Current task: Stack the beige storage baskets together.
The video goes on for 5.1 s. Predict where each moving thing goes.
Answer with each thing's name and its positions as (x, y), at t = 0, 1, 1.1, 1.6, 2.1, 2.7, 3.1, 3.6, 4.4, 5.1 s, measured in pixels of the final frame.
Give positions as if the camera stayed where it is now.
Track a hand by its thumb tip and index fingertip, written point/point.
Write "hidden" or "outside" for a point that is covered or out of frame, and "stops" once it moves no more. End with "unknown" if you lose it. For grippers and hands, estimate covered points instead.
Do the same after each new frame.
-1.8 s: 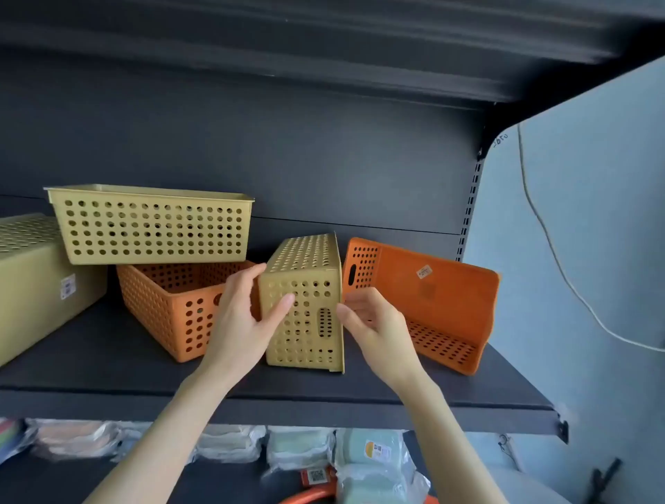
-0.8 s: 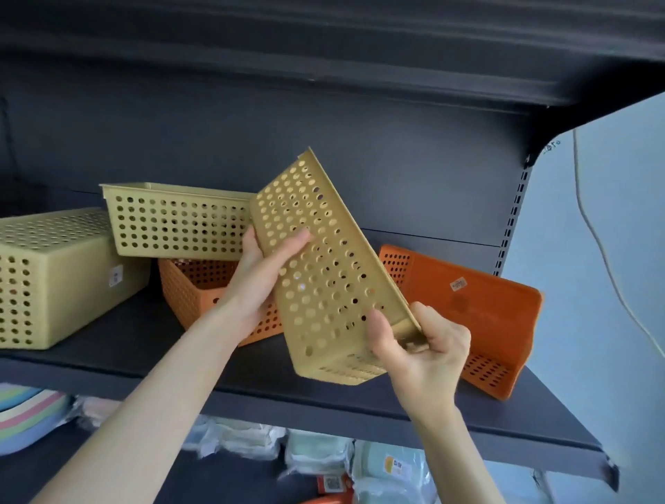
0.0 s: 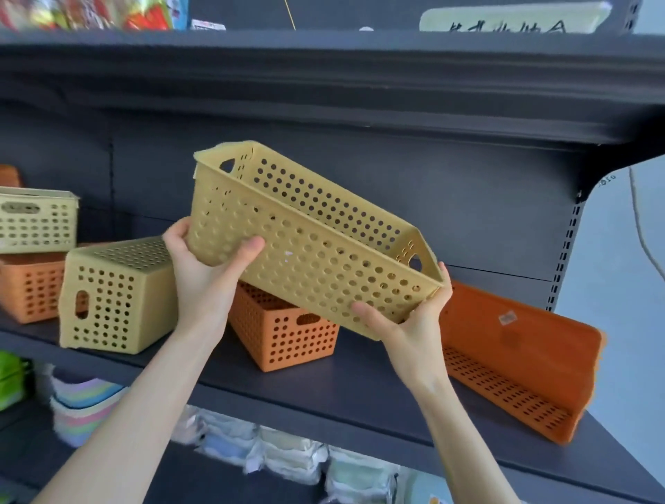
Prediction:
beige perforated basket: (312, 241) (295, 201) (294, 207) (281, 230) (293, 232) (292, 231) (300, 222) (300, 230) (253, 199) (182, 195)
beige perforated basket: (254, 249) (254, 249) (254, 249) (254, 249) (260, 251) (267, 254) (272, 252) (269, 271) (209, 238) (141, 235)
beige perforated basket: (123, 293) (123, 293) (123, 293) (123, 293) (123, 293) (123, 293) (123, 293) (123, 293) (139, 286) (139, 310)
left hand: (264, 239)/(202, 217) (225, 205)/(209, 192) (226, 208)/(210, 198) (231, 223)/(192, 192) (233, 224)/(204, 195) (238, 236)/(199, 206) (238, 236)/(211, 210) (216, 252)/(183, 215) (100, 252)/(91, 243) (33, 312)/(36, 297)
right hand: (356, 308)/(427, 254) (305, 211)/(330, 195) (303, 216)/(326, 204) (265, 234)/(291, 196) (276, 229)/(291, 211) (295, 244)/(327, 211) (301, 245)/(335, 211) (295, 269)/(346, 242) (203, 235)/(264, 215) (113, 223)/(174, 199)

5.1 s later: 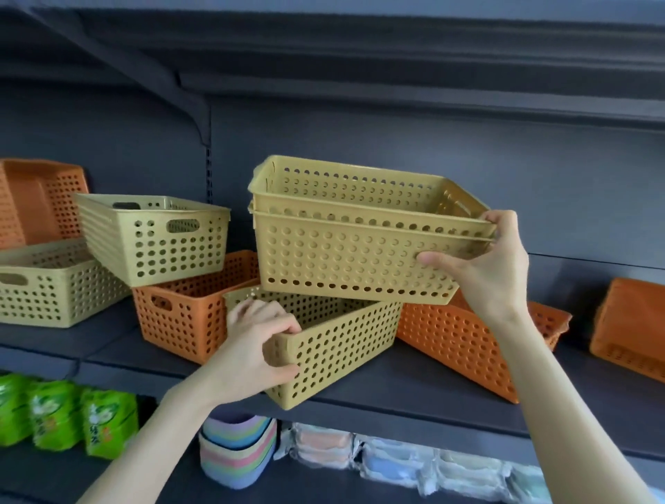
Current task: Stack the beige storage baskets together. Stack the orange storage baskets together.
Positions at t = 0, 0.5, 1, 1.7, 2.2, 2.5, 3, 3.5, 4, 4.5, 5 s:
beige perforated basket: (369, 203) (365, 220) (346, 234) (342, 279) (342, 277) (346, 277) (314, 274) stops
beige perforated basket: (364, 258) (360, 277) (345, 285) (344, 313) (343, 310) (356, 310) (362, 312) stops
beige perforated basket: (317, 338) (340, 352) (345, 354) (343, 353) (341, 350) (349, 347) (360, 350) stops
orange perforated basket: (473, 343) (473, 343) (473, 343) (473, 343) (473, 343) (473, 343) (473, 343) (538, 344) (524, 338) (556, 351) (556, 351)
orange perforated basket: (632, 327) (632, 327) (632, 327) (632, 327) (632, 327) (632, 327) (632, 327) (632, 327) (632, 327) (632, 327) outside
left hand: (302, 369)/(295, 348) (289, 361)/(271, 327) (275, 353)/(250, 274) (291, 322)/(249, 268) (293, 320)/(252, 278) (351, 314)/(333, 283) (457, 349)/(449, 326) (600, 354)/(562, 325) (662, 350)/(632, 334) outside outside
right hand: (414, 254)/(471, 220) (409, 270)/(463, 236) (393, 278)/(437, 239) (396, 335)/(428, 286) (397, 329)/(437, 274) (413, 323)/(437, 282) (511, 341)/(523, 324) (643, 365)/(632, 348) outside outside outside

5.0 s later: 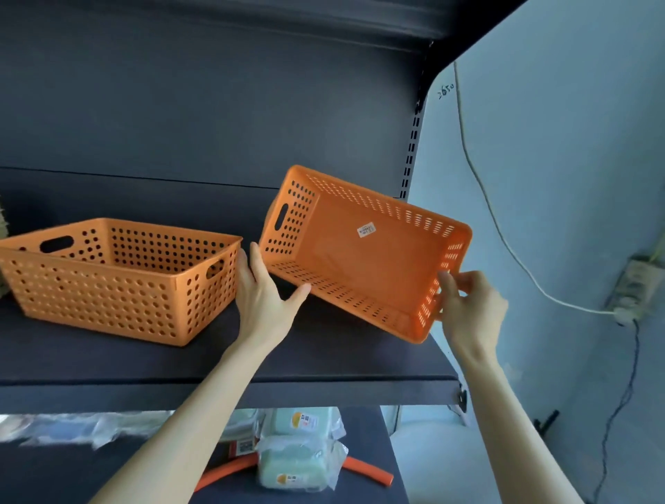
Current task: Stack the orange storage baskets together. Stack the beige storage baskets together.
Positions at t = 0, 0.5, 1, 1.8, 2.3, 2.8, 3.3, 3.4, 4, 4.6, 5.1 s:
orange perforated basket: (123, 279) (123, 279) (123, 279) (123, 279) (110, 300) (111, 295) (100, 292) stops
orange perforated basket: (364, 253) (317, 202) (102, 131) (11, 206) (37, 232) (73, 231) (102, 234) stops
left hand: (308, 282)/(251, 241) (255, 241)/(184, 181) outside (1, 221)/outside (19, 246)/outside (15, 240)/outside outside outside unknown
right hand: (441, 267)/(442, 280) (425, 248)/(421, 250) (156, 240)/(210, 167) (143, 229)/(186, 199) (152, 248)/(187, 232) (139, 256)/(175, 241) outside/(36, 247) outside outside outside outside

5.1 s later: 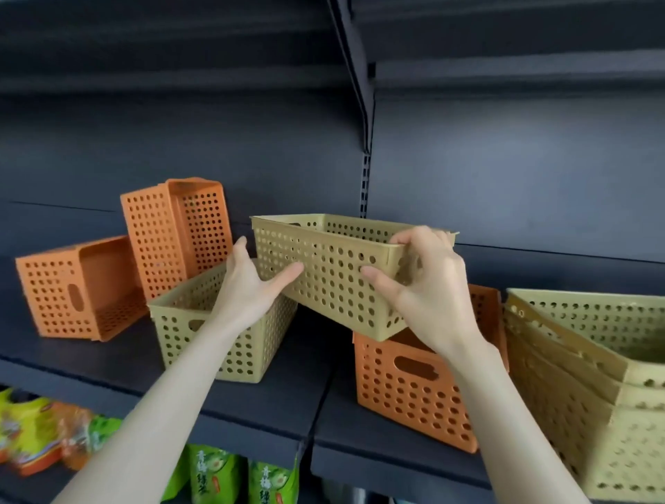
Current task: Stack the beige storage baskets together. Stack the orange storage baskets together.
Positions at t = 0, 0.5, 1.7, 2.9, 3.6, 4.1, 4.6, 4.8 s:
beige perforated basket: (348, 270) (349, 269) outside (659, 313) (664, 304) stops
orange perforated basket: (426, 379) (426, 379) (426, 379) (426, 379) (436, 352) (435, 358) (377, 394) (360, 389)
left hand: (304, 260)/(244, 230) (291, 257)/(261, 228) outside/(618, 255) outside/(597, 295) (568, 381)/(522, 346) (511, 413)/(478, 381) (381, 472)/(321, 465) (351, 487)/(273, 381)
right hand: (360, 268)/(387, 249) (381, 253)/(402, 238) outside outside outside (565, 393)/(550, 369) (463, 364)/(514, 326) (451, 366)/(501, 327)

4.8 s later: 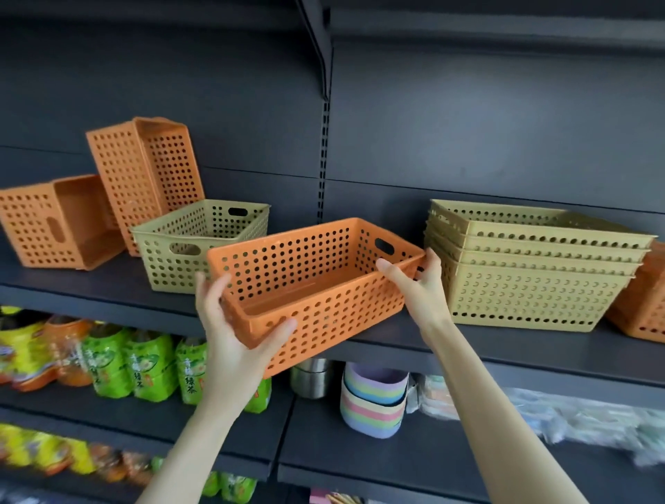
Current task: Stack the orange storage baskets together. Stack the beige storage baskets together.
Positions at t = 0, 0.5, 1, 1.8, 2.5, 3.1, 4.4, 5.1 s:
orange perforated basket: (314, 289) (333, 324) outside outside outside outside outside outside
left hand: (299, 324)/(244, 266) (267, 373)/(238, 318) outside outside outside outside (557, 366)/(495, 339) (212, 274)/(201, 250)
right hand: (376, 262)/(420, 242) (440, 319)/(465, 301) outside outside outside outside (603, 328)/(582, 317) (276, 267)/(276, 252)

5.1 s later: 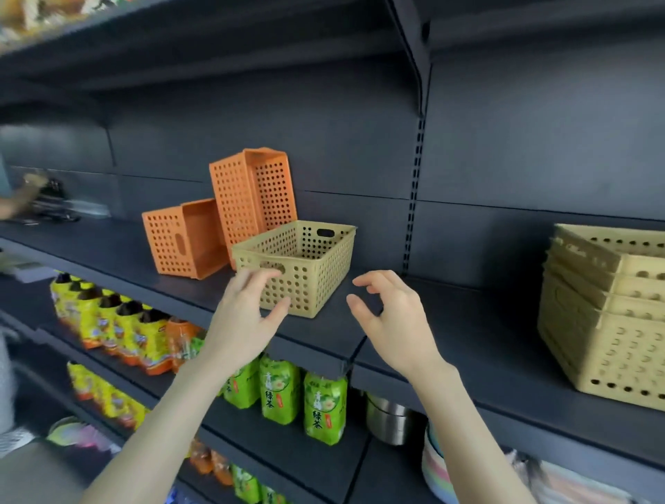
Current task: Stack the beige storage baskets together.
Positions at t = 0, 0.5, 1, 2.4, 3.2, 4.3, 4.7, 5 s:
beige perforated basket: (296, 265) (288, 263) (293, 263) (511, 222) outside outside outside outside
left hand: (289, 295)/(282, 270) (250, 252)/(246, 235) (240, 251)/(246, 249) (473, 290)/(434, 248) outside/(552, 117) outside/(637, 168) outside/(631, 221) outside/(644, 222)
right hand: (352, 293)/(354, 277) (276, 264)/(294, 257) (262, 251)/(306, 237) (614, 291)/outside outside outside outside outside

